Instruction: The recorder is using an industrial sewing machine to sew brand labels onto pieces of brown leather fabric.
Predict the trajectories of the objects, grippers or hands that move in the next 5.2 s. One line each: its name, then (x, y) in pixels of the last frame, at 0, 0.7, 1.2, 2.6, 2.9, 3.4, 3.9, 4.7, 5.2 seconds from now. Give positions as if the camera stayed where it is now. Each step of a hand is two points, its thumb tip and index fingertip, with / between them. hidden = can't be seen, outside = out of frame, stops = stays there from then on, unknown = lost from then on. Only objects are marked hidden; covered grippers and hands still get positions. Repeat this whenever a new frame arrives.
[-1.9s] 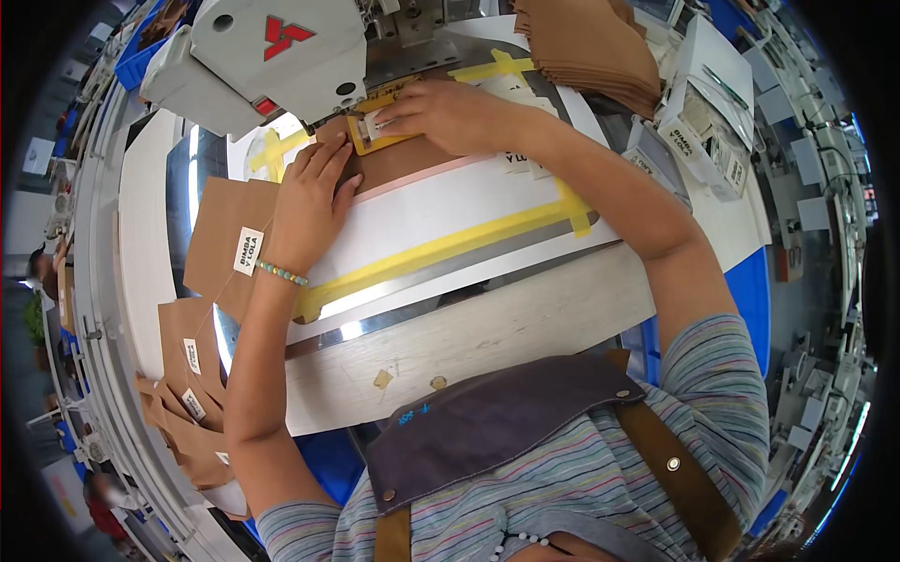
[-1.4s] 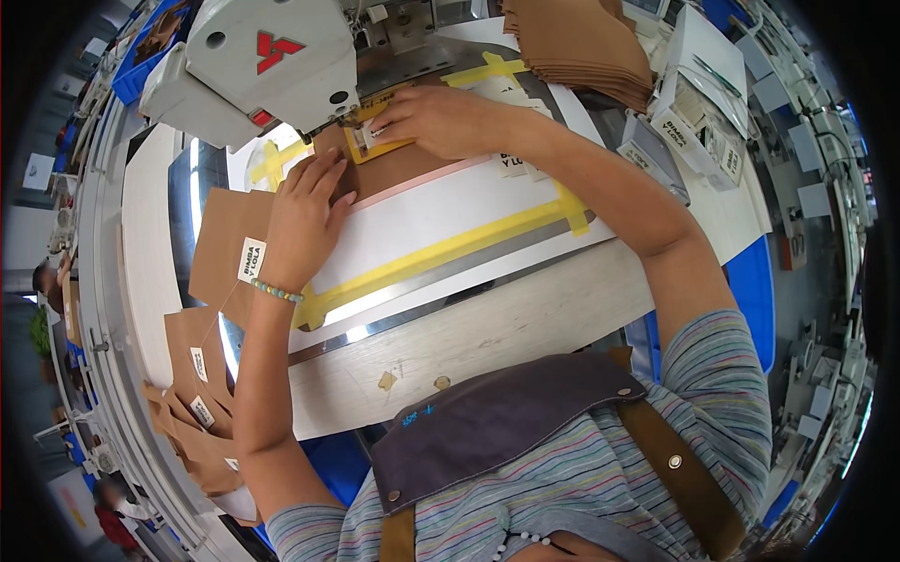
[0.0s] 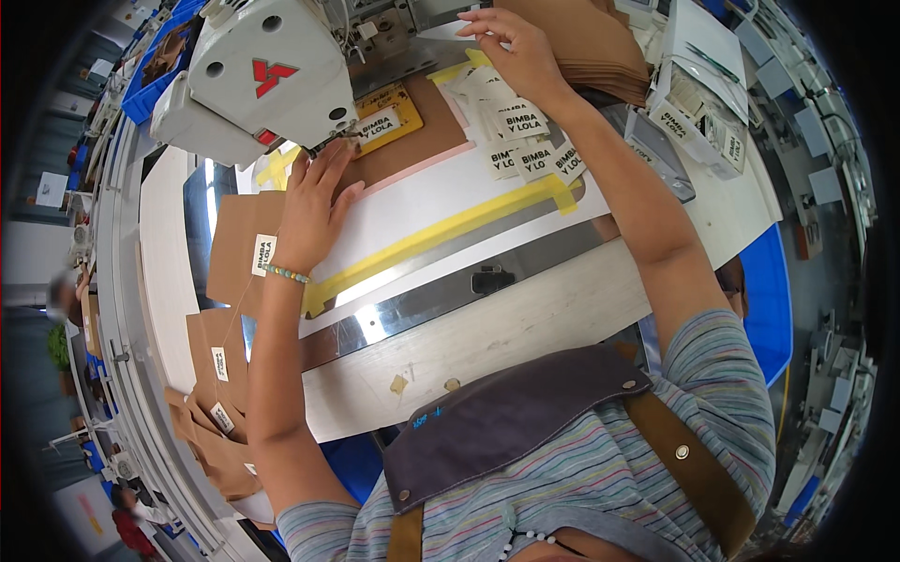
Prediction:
brown leather piece: (401, 148) (388, 167) (384, 165) (402, 161) (397, 159) (298, 207) (261, 219) (254, 226) (254, 226)
white BIMBA Y LOLA label: (377, 126) (361, 149) (360, 146) (386, 136) (382, 140) (294, 220) (254, 240) stops
brown leather piece: (584, 31) (584, 31) (584, 31) (562, 21) (557, 7) (506, 17) (494, 27) (454, 75) (390, 157)
left hand: (351, 184)/(347, 145) (357, 188)/(358, 157) (359, 185)/(359, 155) (352, 201)/(340, 168) (344, 192)/(339, 186) (270, 282)/(268, 278) (247, 280)/(235, 243) (428, 164)/(426, 144) (347, 220)/(347, 204)
right hand: (476, 37)/(460, 33) (478, 43)/(464, 39) (473, 43)/(458, 42) (555, 53)/(542, 36) (566, 6)/outside (494, 49)/(475, 43) (467, 85)/(450, 89) (466, 153)/(453, 153) (476, 155)/(454, 146)

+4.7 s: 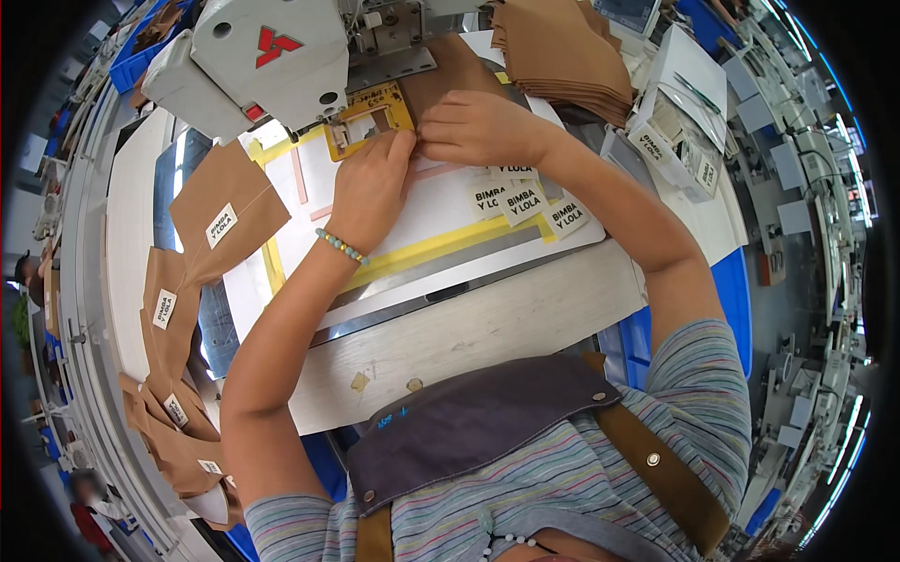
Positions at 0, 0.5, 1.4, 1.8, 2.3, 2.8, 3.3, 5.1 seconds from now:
brown leather piece: (447, 77) (371, 152) (375, 154) (372, 156) (371, 152) (384, 154) (383, 154) (394, 156)
white BIMBA Y LOLA label: (567, 218) (567, 218) (567, 218) (567, 218) (567, 218) (567, 218) (501, 115) (370, 132)
left hand: (407, 163)/(408, 142) (319, 211)/(321, 195) (309, 234)/(310, 197) (316, 235)/(319, 197) (312, 238)/(316, 207) (311, 231)/(315, 200) (332, 213)/(338, 186) (354, 183)/(356, 143)
right hand: (446, 156)/(434, 154) (455, 158)/(435, 148) (461, 189)/(445, 151) (462, 192)/(447, 157) (455, 188)/(444, 158) (582, 183)/(568, 161) (502, 127)/(489, 113) (375, 116)/(369, 115)

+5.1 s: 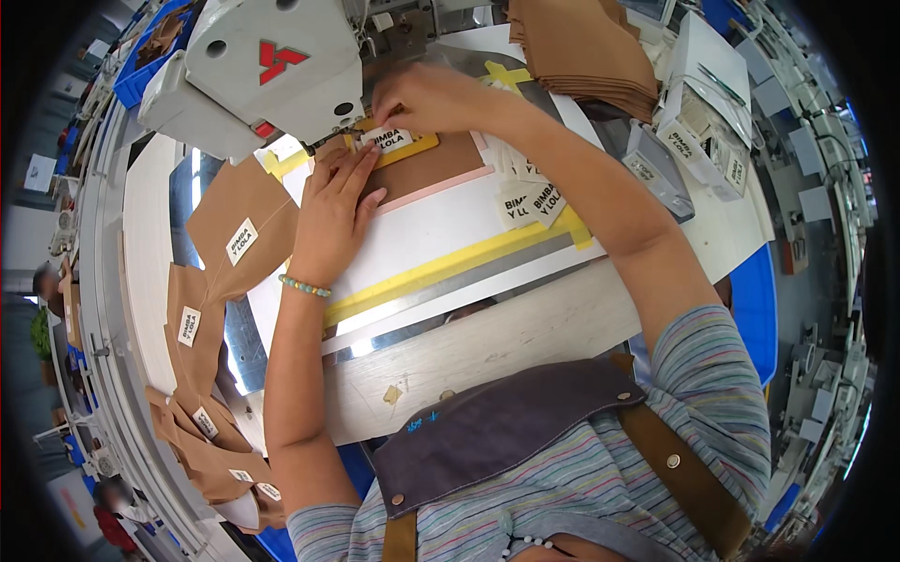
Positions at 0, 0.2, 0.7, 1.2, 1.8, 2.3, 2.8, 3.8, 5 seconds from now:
brown leather piece: (415, 163) (413, 163) (410, 171) (396, 174) (395, 177) (383, 155) (407, 138) (388, 168) (369, 154)
white BIMBA Y LOLA label: (388, 138) (385, 138) (379, 142) (372, 144) (373, 145) (378, 133) (383, 120) (358, 153) (339, 142)
left hand: (375, 192)/(374, 151) (375, 193)/(371, 152) (380, 191)/(369, 155) (352, 192)/(344, 162) (341, 203)/(335, 171) (330, 201)/(327, 168) (353, 187)/(349, 148) (344, 188)/(355, 162) (312, 192)/(297, 162)
right hand: (392, 121)/(385, 120) (427, 114)/(402, 120) (418, 138)/(392, 139) (417, 138)/(380, 146) (421, 138)/(380, 149) (413, 122)/(373, 130) (486, 40)/(465, 34) (483, 50)/(464, 49) (473, 65)/(458, 65)

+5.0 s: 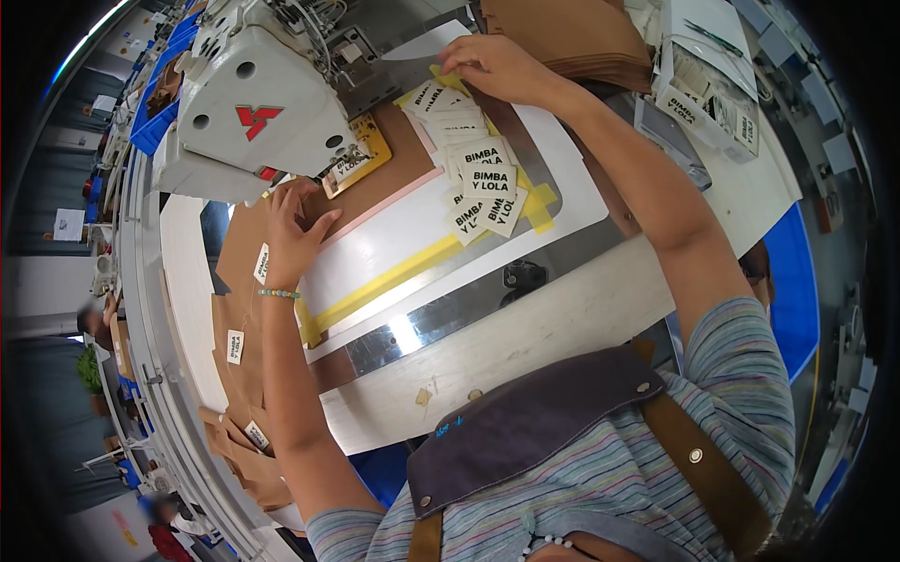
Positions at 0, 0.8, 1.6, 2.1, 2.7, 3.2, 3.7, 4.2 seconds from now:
brown leather piece: (380, 171) (388, 178) (270, 242) (284, 240) stops
white BIMBA Y LOLA label: (349, 164) (386, 155) (280, 261) stops
brown leather piece: (570, 28) (570, 28) (568, 29) (571, 25) (572, 28) (554, 14) (539, 21) (537, 8)
left hand: (333, 214)/(315, 189) (360, 201)/(347, 196) (271, 297)/(268, 308) (275, 283)/(266, 275) (382, 234)/(379, 219) (510, 75)/(496, 51) (514, 65)/(488, 39) (515, 28)/(506, 9)
right hand: (460, 70)/(447, 72) (441, 189)/(439, 176) (533, 67)/(530, 49) (531, 68)/(530, 62) (530, 48)/(533, 47) (525, 59)/(510, 46) outside (542, 43)/(522, 26)

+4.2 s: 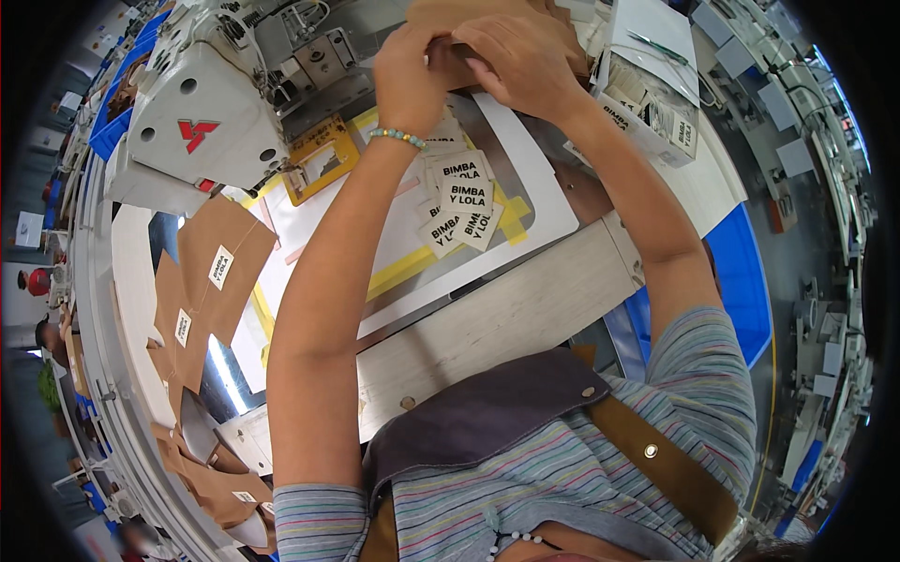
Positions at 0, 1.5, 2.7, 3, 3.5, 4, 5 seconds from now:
brown leather piece: (471, 21) (440, 65) (399, 127) (350, 179) (319, 193) (323, 193) (326, 191)
left hand: (449, 41)/(442, 23) (391, 128)/(387, 136) (356, 202)/(362, 190) (315, 251)/(317, 233) (315, 271)/(299, 236) (313, 280)/(301, 242) (309, 279)/(301, 247)
right hand: (473, 55)/(453, 39) (472, 23)/(477, 10) (419, 74)/(411, 66) (386, 113)/(379, 100) (406, 202)/(387, 160) (411, 195)/(394, 160) (423, 144)/(426, 112)

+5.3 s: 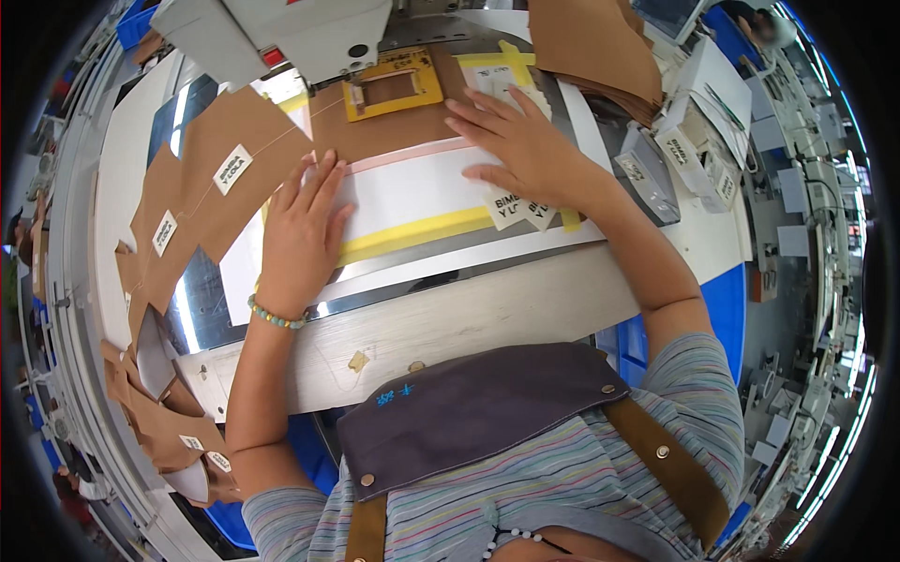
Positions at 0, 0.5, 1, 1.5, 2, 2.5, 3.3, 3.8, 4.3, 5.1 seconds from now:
left hand: (337, 207)/(339, 164) (336, 208)/(333, 164) (328, 215)/(336, 167) (331, 215)/(336, 168) (330, 212)/(334, 174) (334, 213)/(334, 179) (335, 211)/(334, 170) (332, 210)/(326, 165) (333, 209)/(327, 166) (469, 307)/(511, 263)
right hand: (469, 167)/(454, 117) (467, 186)/(457, 122) (503, 157)/(491, 108) (488, 182)/(475, 136) (556, 91)/(549, 72) (519, 99)/(517, 94) (518, 99)/(502, 86) (487, 138)/(461, 110) (489, 130)/(469, 104) (529, 175)/(528, 158)

